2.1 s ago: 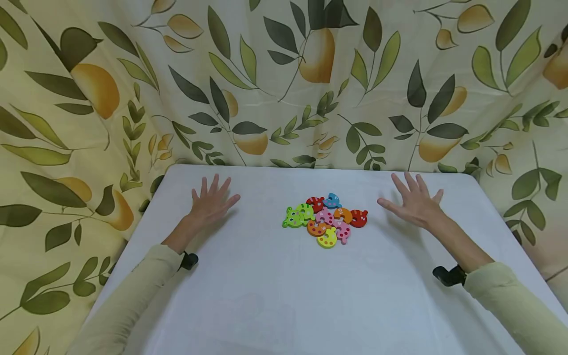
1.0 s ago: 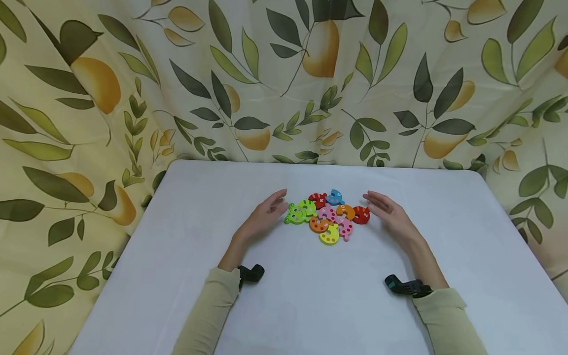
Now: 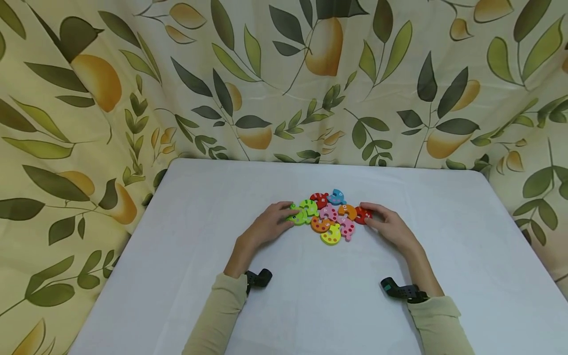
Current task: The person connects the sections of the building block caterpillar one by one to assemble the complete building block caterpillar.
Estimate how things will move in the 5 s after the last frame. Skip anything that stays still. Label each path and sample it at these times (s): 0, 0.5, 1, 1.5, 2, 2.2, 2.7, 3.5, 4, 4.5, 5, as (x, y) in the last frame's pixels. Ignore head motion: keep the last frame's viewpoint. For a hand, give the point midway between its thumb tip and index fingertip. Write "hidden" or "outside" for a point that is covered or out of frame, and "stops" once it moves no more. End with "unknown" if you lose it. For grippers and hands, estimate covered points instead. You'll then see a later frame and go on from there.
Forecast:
green caterpillar head block: (299, 216) (296, 218) (296, 219) (296, 221) (287, 220) (283, 218) (272, 215) stops
red caterpillar body block: (362, 215) (363, 216) (363, 216) (365, 214) (362, 205) (336, 207) (287, 208) (286, 215) stops
left hand: (307, 218) (307, 221) (309, 221) (309, 223) (302, 222) (298, 219) (288, 214) stops
right hand: (371, 211) (369, 215) (368, 215) (372, 213) (368, 205) (342, 206) (293, 208) (292, 215) stops

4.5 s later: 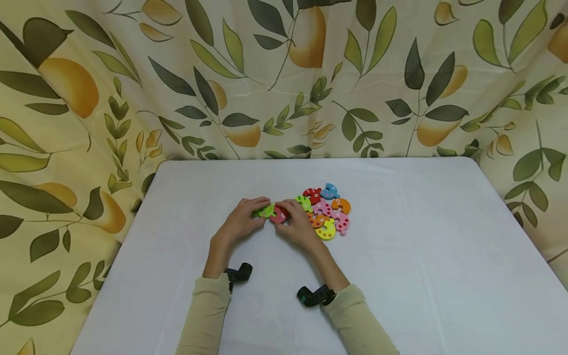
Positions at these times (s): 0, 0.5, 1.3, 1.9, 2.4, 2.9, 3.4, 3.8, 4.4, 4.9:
orange spotted caterpillar body block: (316, 220) (316, 220) (316, 220) (316, 220) (316, 220) (316, 220) (316, 220) (314, 220) (311, 221) (297, 223)
right hand: (285, 214) (285, 214) (285, 215) (285, 215) (284, 215) (283, 212) (285, 213) (306, 213) (314, 225) (301, 224)

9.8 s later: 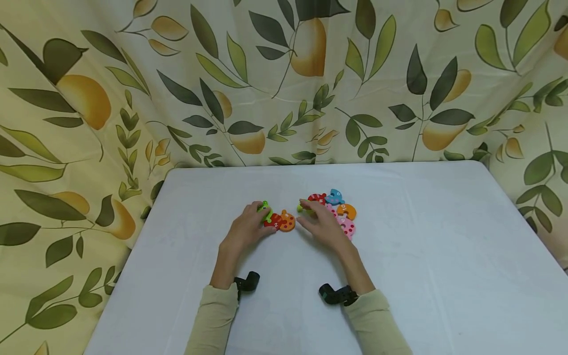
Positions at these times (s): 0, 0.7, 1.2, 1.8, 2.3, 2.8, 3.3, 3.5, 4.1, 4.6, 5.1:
pink spotted caterpillar body block: (331, 211) (325, 213) (324, 215) (323, 219) (321, 220) (300, 221) (293, 222) stops
left hand: (284, 219) (299, 221) (298, 221) (292, 222) (293, 223) (295, 229) stops
right hand: (310, 209) (334, 206) (332, 214) (330, 220) (328, 221) (306, 221) (299, 221) (297, 220) (297, 221) (299, 221) (336, 201)

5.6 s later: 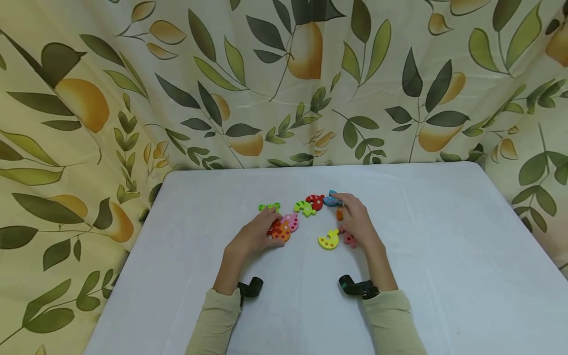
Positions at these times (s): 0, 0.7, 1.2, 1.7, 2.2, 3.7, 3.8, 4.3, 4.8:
right hand: (346, 200) (355, 199) (346, 201) (320, 210) (317, 216) (315, 221) (315, 221) (308, 220) (309, 219)

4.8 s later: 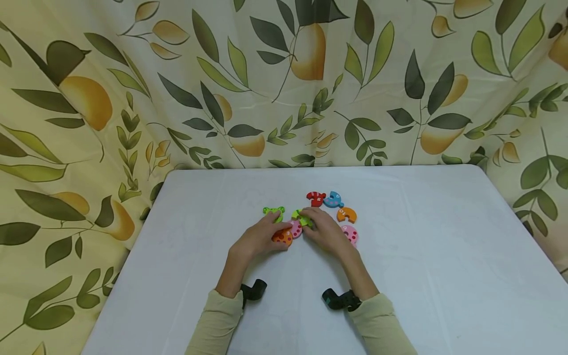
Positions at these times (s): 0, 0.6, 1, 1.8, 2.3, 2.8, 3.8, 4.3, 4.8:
right hand: (310, 220) (311, 222) (311, 223) (342, 205) (345, 200) (345, 202) (345, 202) (337, 202) (339, 202)

